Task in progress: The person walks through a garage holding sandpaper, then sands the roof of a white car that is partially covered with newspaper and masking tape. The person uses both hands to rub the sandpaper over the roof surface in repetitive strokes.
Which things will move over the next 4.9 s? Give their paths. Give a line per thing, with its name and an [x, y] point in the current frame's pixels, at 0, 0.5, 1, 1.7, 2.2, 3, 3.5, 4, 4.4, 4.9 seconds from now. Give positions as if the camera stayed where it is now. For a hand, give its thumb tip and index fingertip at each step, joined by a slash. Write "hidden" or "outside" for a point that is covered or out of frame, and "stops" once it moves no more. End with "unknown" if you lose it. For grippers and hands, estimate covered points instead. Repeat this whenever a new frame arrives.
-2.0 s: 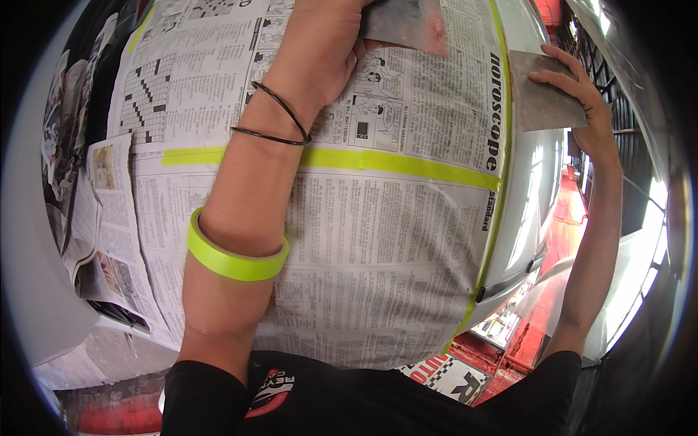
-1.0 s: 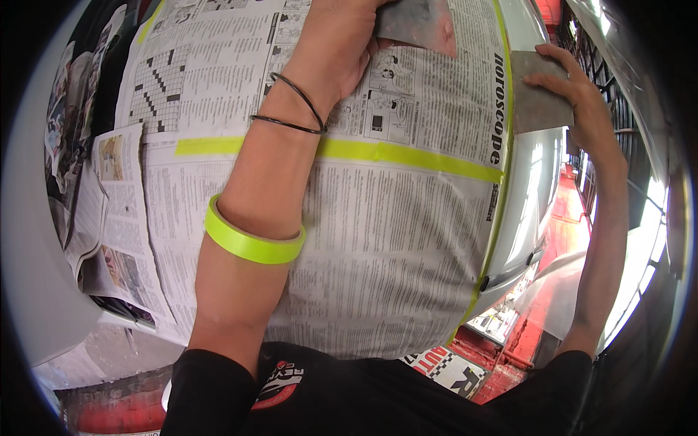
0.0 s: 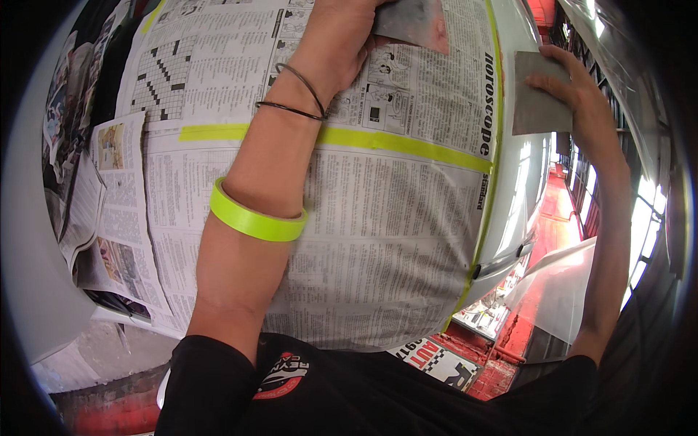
gray metal putty spreader with pink-stained edge: [410, 14] [409, 15] [410, 15] [400, 10] [396, 4] stops
gray metal putty spreader: [542, 93] [533, 103] [531, 98] [530, 100] [560, 76] [531, 29] [530, 34] [532, 34] [531, 33] [535, 48]
left hand: outside outside outside outside [390, 7]/outside outside outside outside outside outside
right hand: [557, 96]/[538, 77] [547, 109]/[526, 88] [548, 100]/[525, 83] [550, 95]/[529, 86] [589, 95]/[567, 61] [555, 39]/[532, 19] [559, 42]/[530, 26] [561, 42]/[533, 27] [558, 41]/[531, 27] [563, 58]/[536, 44]

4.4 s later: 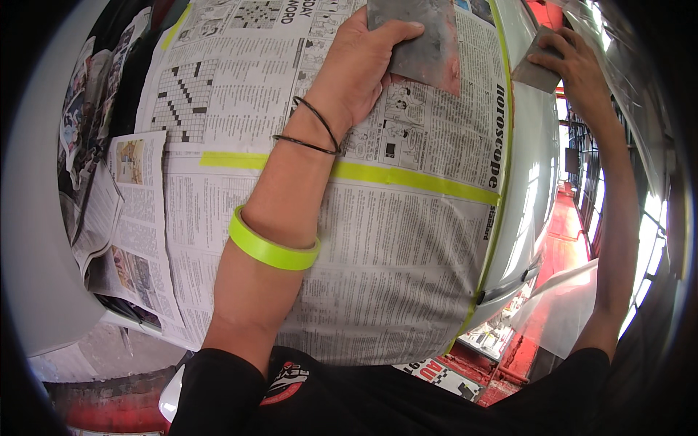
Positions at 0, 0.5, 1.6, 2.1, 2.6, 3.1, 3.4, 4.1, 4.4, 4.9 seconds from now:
gray metal putty spreader with pink-stained edge: [414, 41] [413, 39] [247, 400] [262, 205] [261, 210] [255, 208] [254, 208] [253, 210] [253, 213] [252, 201]
gray metal putty spreader: [541, 60] [545, 76] [479, 329] [584, 126] [540, 90] [533, 86] [526, 81] [527, 76] [553, 53] [592, 251]
left hand: [419, 23]/[423, 7] [415, 27]/[411, 16] [189, 430]/[283, 402] [248, 224]/[242, 193] [252, 230]/[250, 203] [249, 231]/[245, 201] [250, 231]/[244, 201] [249, 230]/[246, 202] [250, 232]/[247, 204] [242, 217]/[243, 186]
right hand: [567, 68]/[541, 55] [572, 86]/[546, 72] [459, 331]/[491, 342] [572, 130]/[563, 124] [522, 97]/[521, 100] [517, 96]/[515, 99] [513, 92]/[512, 101] [511, 85]/[512, 97] [537, 61]/[537, 69] [592, 255]/[587, 227]

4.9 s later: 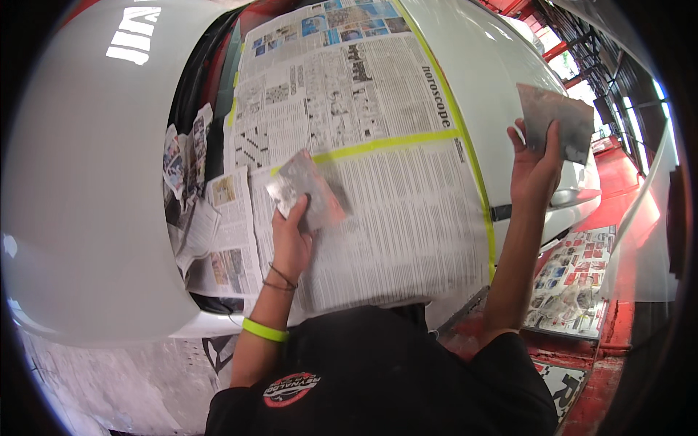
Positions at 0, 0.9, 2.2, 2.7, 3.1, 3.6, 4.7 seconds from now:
gray metal putty spreader with pink-stained edge: [306, 191] [308, 182] [343, 70] [345, 79] stops
gray metal putty spreader: [555, 123] [394, 259] [505, 66] [486, 51] [473, 58] stops
left hand: [301, 198]/[300, 185] [306, 187]/[310, 170] [338, 70]/[336, 64] [336, 74]/[337, 70] [335, 73]/[338, 66] [335, 72]/[339, 65] [332, 74]/[333, 67]
right hand: [553, 124]/[539, 111] [409, 263]/[392, 249] [498, 77]/[492, 61] [484, 58]/[471, 46] [482, 59]/[461, 52] [474, 57]/[454, 54] [474, 46]/[460, 45]

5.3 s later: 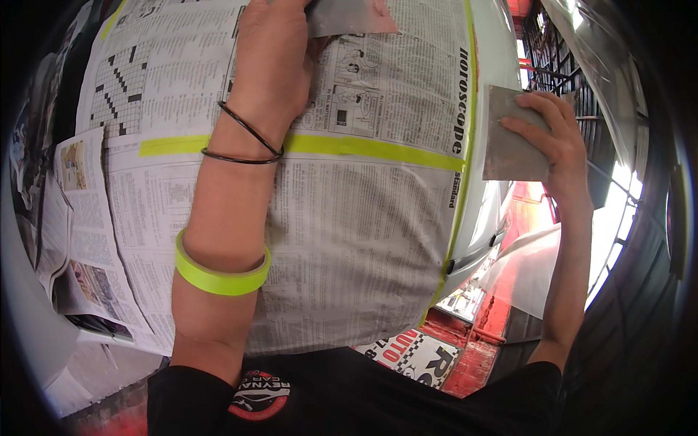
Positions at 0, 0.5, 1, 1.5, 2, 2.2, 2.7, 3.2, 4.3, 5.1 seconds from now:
gray metal putty spreader with pink-stained edge: [347, 5] [344, 6] [346, 8] [351, 18] [351, 8] [348, 7] [345, 2] [350, 5] [355, 45] [345, 288]
gray metal putty spreader: [522, 134] [512, 113] [508, 109] [503, 103] [524, 114] [515, 105] [506, 89] [506, 88] [576, 256] [414, 390]
left hand: outside outside outside outside outside outside outside outside [341, 41]/[352, 26] [354, 322]/[342, 244]
right hand: [532, 142]/[515, 120] [520, 121]/[503, 99] [519, 116]/[502, 95] [522, 100]/[499, 89] [539, 119]/[520, 101] [532, 109]/[510, 90] [523, 89]/[501, 72] [523, 89]/[502, 71] [554, 257]/[559, 243] [368, 399]/[407, 406]

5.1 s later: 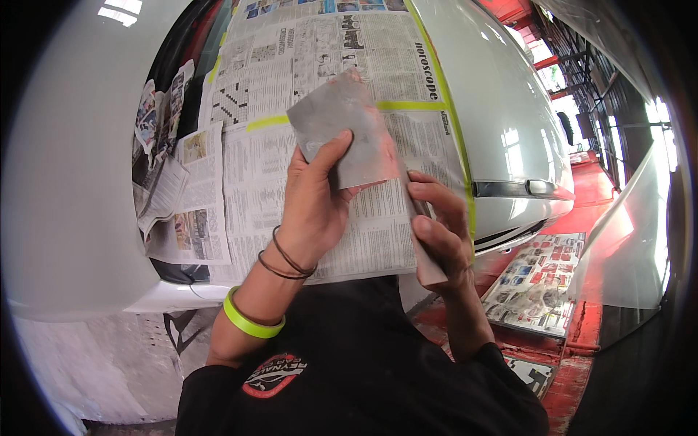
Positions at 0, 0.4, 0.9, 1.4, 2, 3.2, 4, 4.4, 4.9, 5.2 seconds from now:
gray metal putty spreader with pink-stained edge: [344, 131] [331, 113] [291, 158] [275, 162] [256, 192] [330, 72] stops
gray metal putty spreader: [423, 223] [421, 204] [426, 230] [442, 195] [427, 195] [410, 120] [475, 83] [473, 79] [470, 79] [458, 78]
left hand: [345, 136]/[342, 118] [323, 121]/[319, 98] [286, 169]/[292, 157] [273, 178]/[280, 164] [239, 197]/[287, 204] [337, 78]/[344, 72] [333, 69]/[331, 63] [327, 76]/[327, 66] [326, 78]/[329, 67] [330, 64]/[334, 57]
right hand: [393, 261]/[411, 223] [421, 218]/[415, 184] [455, 236]/[424, 213] [472, 195]/[441, 170] [453, 194]/[432, 179] [420, 131]/[404, 122] [484, 96]/[465, 76] [483, 87]/[463, 70] [481, 82]/[462, 72] [468, 70]/[456, 69]

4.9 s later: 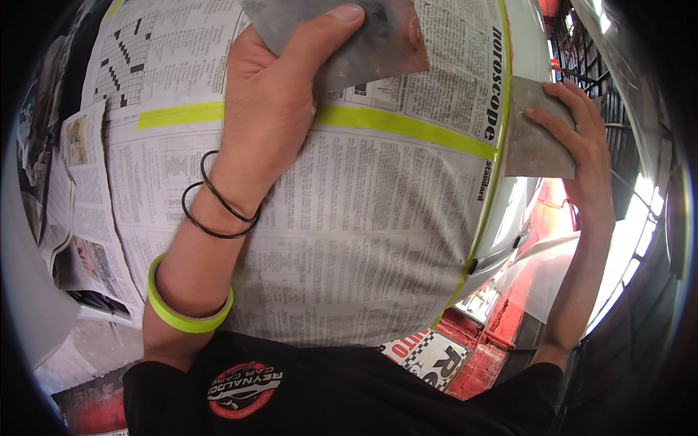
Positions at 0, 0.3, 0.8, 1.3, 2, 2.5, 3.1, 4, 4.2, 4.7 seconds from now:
gray metal putty spreader with pink-stained edge: [340, 27] [341, 26] [347, 24] [347, 24] [356, 8] [348, 11] [341, 11] [333, 9] [381, 75] [395, 237]
gray metal putty spreader: [542, 129] [532, 121] [559, 138] [541, 120] [565, 111] [570, 113] [557, 82] [610, 156] [604, 242] [445, 348]
left hand: [320, 33]/[335, 10] [347, 9]/outside [357, 18]/[379, 6] [359, 10]/outside [372, 23]/[388, 21] [367, 20]/[386, 21] [363, 16]/[383, 14] [350, 15]/[370, 8] [388, 86]/[402, 68] [390, 271]/[400, 190]
right hand: [552, 141]/[539, 113] [553, 123]/[536, 107] [579, 149]/[562, 119] [560, 127]/[539, 103] [581, 125]/[561, 94] [589, 133]/[572, 87] [580, 106]/[550, 61] [602, 176]/[611, 133] [574, 255]/[594, 230] [411, 333]/[432, 368]

